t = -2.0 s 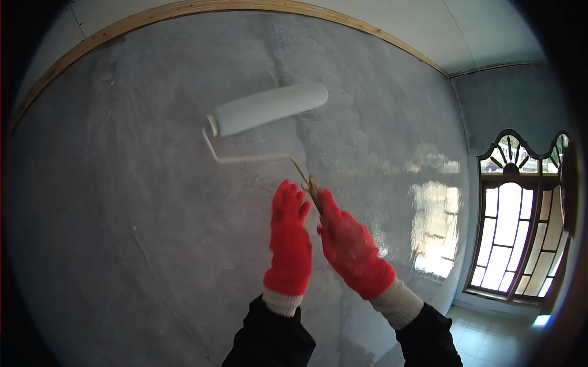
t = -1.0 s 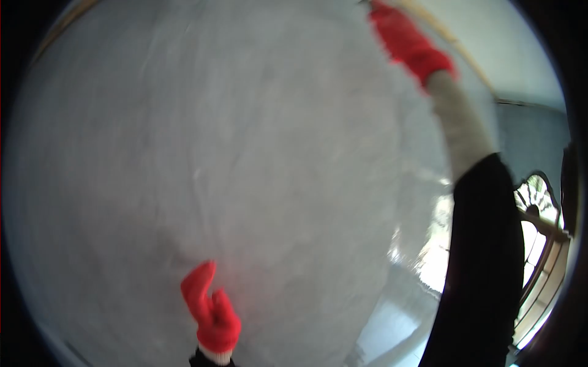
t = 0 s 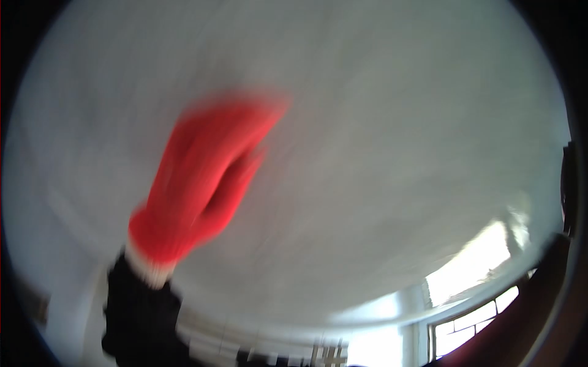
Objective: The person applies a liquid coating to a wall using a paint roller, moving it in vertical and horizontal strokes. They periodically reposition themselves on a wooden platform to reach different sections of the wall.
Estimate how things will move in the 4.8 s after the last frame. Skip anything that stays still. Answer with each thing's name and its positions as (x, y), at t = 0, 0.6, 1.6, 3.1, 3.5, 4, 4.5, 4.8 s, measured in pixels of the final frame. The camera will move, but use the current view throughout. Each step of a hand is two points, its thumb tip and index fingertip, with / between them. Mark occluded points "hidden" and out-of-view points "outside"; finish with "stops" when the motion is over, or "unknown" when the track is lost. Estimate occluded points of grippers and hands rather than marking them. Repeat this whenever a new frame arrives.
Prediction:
paint roller with pale sleeve: hidden hidden hidden hidden (432, 259) (452, 257) (452, 248) (462, 260)

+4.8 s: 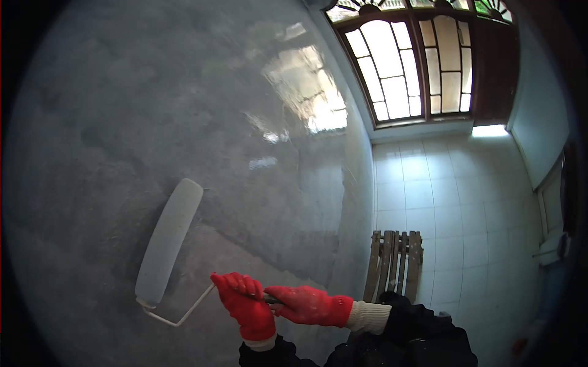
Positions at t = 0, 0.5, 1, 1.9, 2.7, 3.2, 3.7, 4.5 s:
paint roller with pale sleeve: (167, 240) (54, 181) (14, 165) hidden (143, 217) (192, 234) (115, 212) (183, 236)
left hand: (213, 273)/(234, 287) (218, 343)/(226, 329) outside outside outside stops
right hand: (273, 307)/(269, 291) (171, 274)/(184, 262) (102, 237)/(114, 226) unknown

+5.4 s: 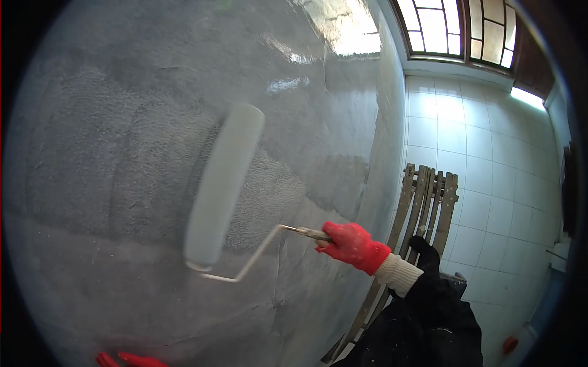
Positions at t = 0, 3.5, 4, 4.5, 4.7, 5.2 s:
paint roller with pale sleeve: (222, 185) hidden hidden (348, 231) (352, 236) (278, 172)

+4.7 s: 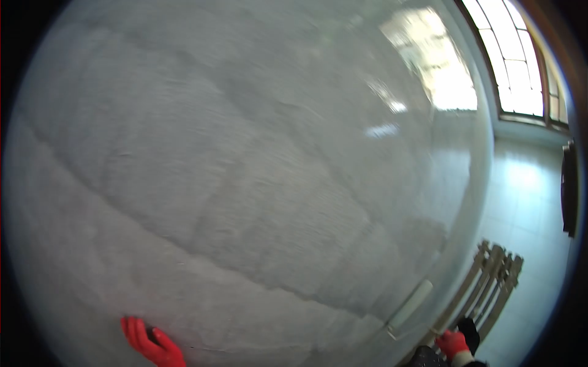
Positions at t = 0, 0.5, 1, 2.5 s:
paint roller with pale sleeve: (411, 306) (368, 232) hidden (437, 257)
left hand: (151, 330)/(136, 318) (167, 340)/(147, 331) (151, 341)/(139, 331) (470, 333)/(469, 339)
right hand: (436, 339)/(445, 338) (425, 308)/(435, 305) (54, 88)/(85, 73) outside/(453, 363)

